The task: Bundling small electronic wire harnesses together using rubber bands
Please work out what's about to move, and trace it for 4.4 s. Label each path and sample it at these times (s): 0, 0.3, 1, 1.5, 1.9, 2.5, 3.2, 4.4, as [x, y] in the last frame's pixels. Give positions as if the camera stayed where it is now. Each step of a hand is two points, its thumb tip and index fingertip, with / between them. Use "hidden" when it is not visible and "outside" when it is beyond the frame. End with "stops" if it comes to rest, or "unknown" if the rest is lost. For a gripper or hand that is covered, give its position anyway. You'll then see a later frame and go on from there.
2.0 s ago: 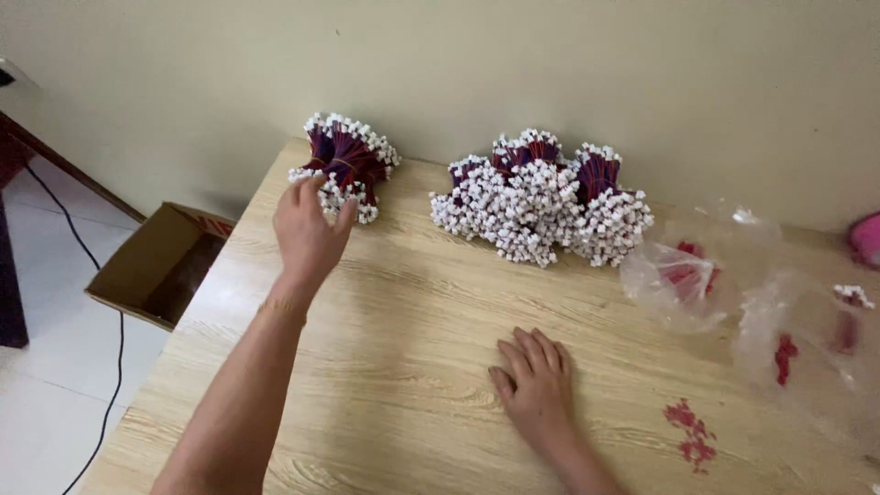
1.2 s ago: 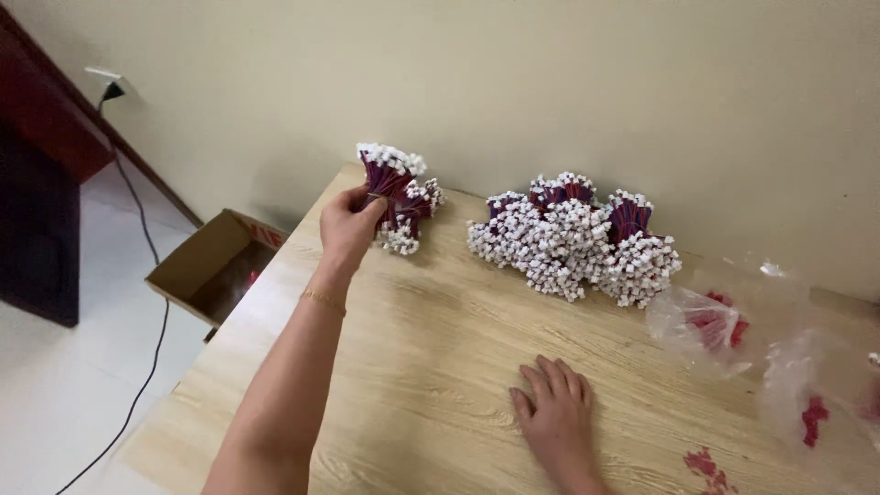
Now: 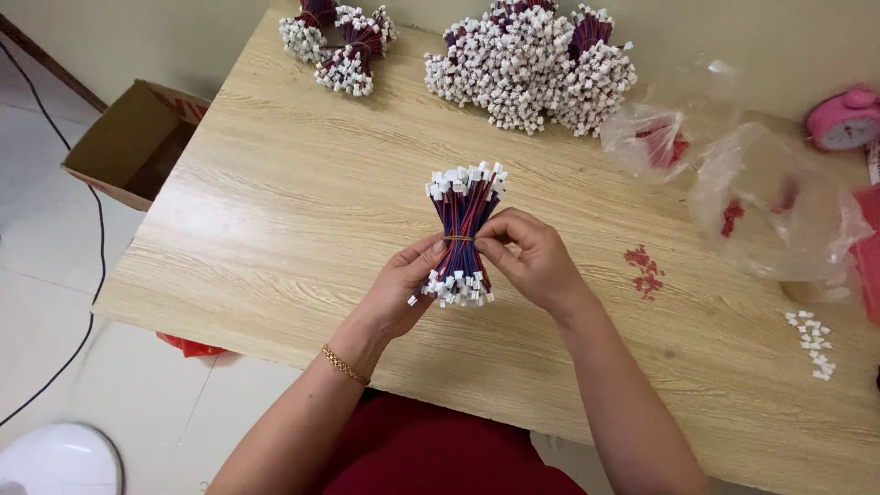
bundle of red and purple wires with white connectors: [462, 237] [464, 230] [453, 252] [464, 268] [481, 275] [444, 243] [456, 235] [438, 228]
thin yellow rubber band: [459, 238] [469, 231] [453, 240] [454, 250] [455, 260] [456, 277] [465, 240] hidden
left hand: [445, 243]/[457, 234] [448, 238]/[460, 231] [446, 257]/[448, 252] [461, 249]/[494, 226] [466, 276]/[505, 242] [454, 259]/[439, 234] [471, 248]/[442, 216] [435, 240]/[416, 194]
right hand: [478, 240]/[478, 238] [496, 228]/[496, 234] [468, 234]/[462, 227] [491, 254]/[484, 240] [511, 256]/[499, 234] [498, 335]/[466, 302] [469, 260]/[469, 252] [506, 285]/[496, 281]

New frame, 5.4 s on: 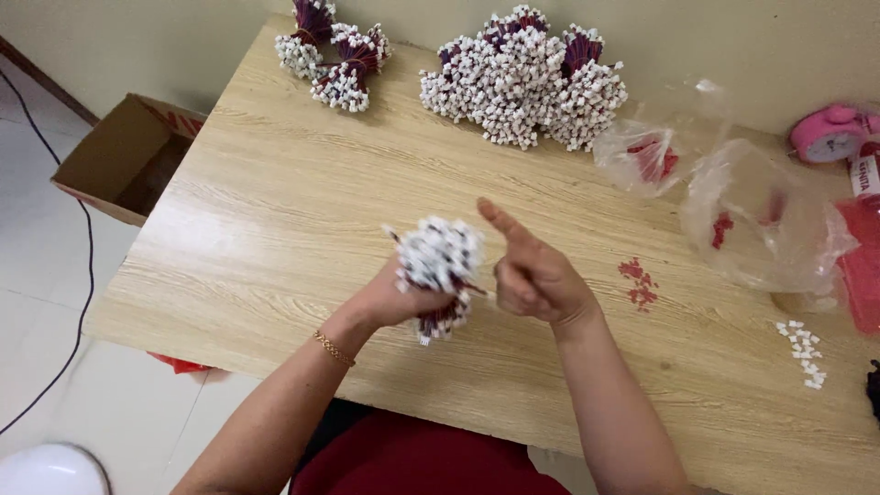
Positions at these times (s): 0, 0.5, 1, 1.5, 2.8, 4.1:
bundle of red and purple wires with white connectors: [439, 278] [414, 263] [433, 276] [429, 269] [457, 267] [443, 268]
thin yellow rubber band: hidden hidden [485, 251] [476, 249] [479, 211] [479, 219]
left hand: [451, 295]/[456, 267] [443, 259]/[446, 254] [463, 267]/[456, 270] [459, 243]/[448, 253] [449, 238]/[448, 228] [451, 244]/[456, 233]
right hand: [507, 245]/[486, 200] [551, 229]/[542, 200] [499, 240]/[500, 230] [493, 237]/[490, 225] [472, 214]/[476, 193] [467, 235]/[494, 189]

